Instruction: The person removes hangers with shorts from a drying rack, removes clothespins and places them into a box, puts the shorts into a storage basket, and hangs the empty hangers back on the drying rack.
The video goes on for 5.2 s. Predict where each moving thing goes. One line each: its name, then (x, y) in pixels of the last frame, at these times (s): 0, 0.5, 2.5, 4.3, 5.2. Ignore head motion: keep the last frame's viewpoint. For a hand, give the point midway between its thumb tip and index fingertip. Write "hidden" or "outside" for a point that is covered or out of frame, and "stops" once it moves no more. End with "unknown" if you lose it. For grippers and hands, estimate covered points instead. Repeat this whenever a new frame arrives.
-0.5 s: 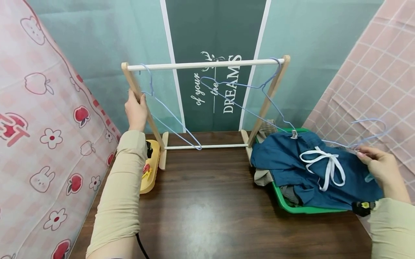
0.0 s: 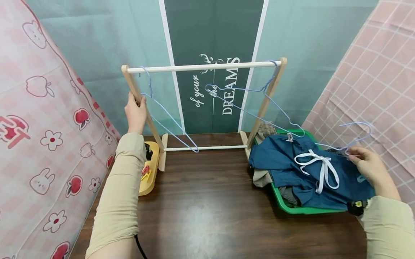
gray clothespin: hidden (290, 137) (273, 152) (255, 147) (176, 143)
teal clothespin: hidden (357, 177) (340, 171) stops
left hand: (144, 93) (137, 95) (259, 152) (255, 145) (180, 144)

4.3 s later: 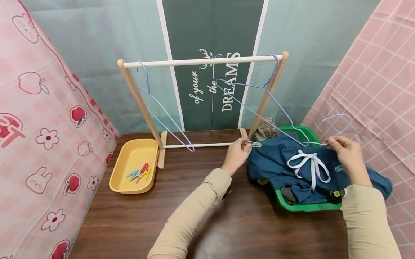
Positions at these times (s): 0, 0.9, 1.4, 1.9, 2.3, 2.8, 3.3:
gray clothespin: (255, 145) (175, 141) (147, 153) (135, 169) (137, 170) (137, 170) hidden
left hand: (255, 142) (178, 142) (150, 155) (137, 170) (136, 177) (136, 173) (158, 153)

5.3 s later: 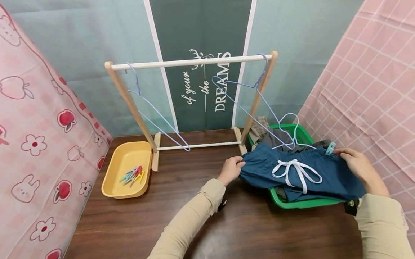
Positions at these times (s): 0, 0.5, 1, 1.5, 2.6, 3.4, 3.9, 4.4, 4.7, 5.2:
dark teal shorts with white drawstring: (302, 173) (300, 171) (306, 168) (312, 163) (302, 162) (298, 165) (298, 166) (300, 164) stops
light blue wire hanger: (294, 143) (296, 140) (311, 133) (332, 119) (300, 116) (286, 121) (284, 123) (295, 122) (303, 122) (306, 122)
teal clothespin: (330, 149) (336, 142) (356, 141) (373, 134) (334, 128) (311, 141) (305, 145) (290, 140) (276, 138) (225, 135)
left hand: (250, 162) (248, 160) (247, 155) (250, 153) (285, 137) (312, 139) (304, 144) (289, 141) (275, 137) (226, 136)
right hand: (342, 154) (342, 153) (359, 151) (381, 143) (346, 137) (327, 148) (325, 150) (335, 147) (339, 143) (344, 143)

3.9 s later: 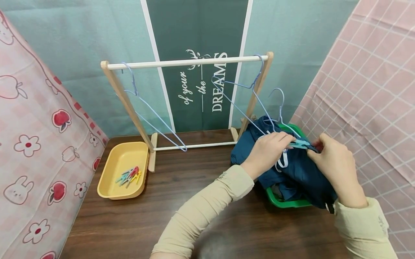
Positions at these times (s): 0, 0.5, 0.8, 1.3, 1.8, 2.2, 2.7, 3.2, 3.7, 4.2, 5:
dark teal shorts with white drawstring: (294, 165) (296, 163) (295, 163) (293, 162) (294, 162) (295, 161) (294, 162) (295, 161) (294, 161) (296, 163) (304, 166)
light blue wire hanger: (280, 123) (290, 122) (299, 122) (301, 122) (303, 122) (303, 122) (303, 122) (303, 122) (303, 122) (305, 124) (317, 129)
teal clothespin: (300, 145) (286, 140) (272, 138) (221, 135) (178, 145) (152, 149) (133, 165) (131, 170) (131, 167) (139, 164) (139, 164)
left hand: (299, 144) (285, 140) (271, 137) (223, 136) (178, 146) (153, 152) (134, 167) (131, 173) (129, 168) (147, 150) (208, 142)
right hand: (320, 149) (330, 146) (334, 143) (339, 143) (340, 142) (340, 143) (341, 142) (338, 143) (335, 139) (341, 141) (356, 146)

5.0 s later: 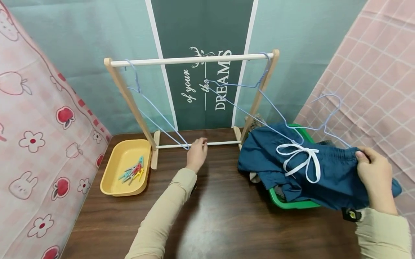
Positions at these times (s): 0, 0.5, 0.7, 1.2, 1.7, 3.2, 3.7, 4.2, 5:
dark teal shorts with white drawstring: (308, 168) (303, 172) (302, 174) (299, 175) (297, 173) (296, 172) (293, 172) (285, 172) (289, 175)
light blue wire hanger: (323, 129) (307, 140) (300, 146) (292, 149) (282, 142) (273, 142) (273, 142) (273, 142) (296, 142)
left hand: (211, 141) (247, 145) (259, 148) (274, 152) (265, 148) (265, 147) (265, 147) (263, 147) (270, 140)
right hand: (364, 149) (347, 153) (341, 156) (332, 157) (340, 151) unknown

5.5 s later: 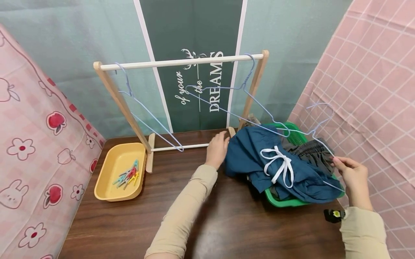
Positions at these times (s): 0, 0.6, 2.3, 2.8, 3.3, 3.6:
light blue wire hanger: (312, 135) (332, 133) (351, 130) (338, 112) (322, 92) (312, 79)
left hand: (231, 135) (176, 141) (130, 114) stops
right hand: (340, 158) (351, 162) (400, 159) unknown

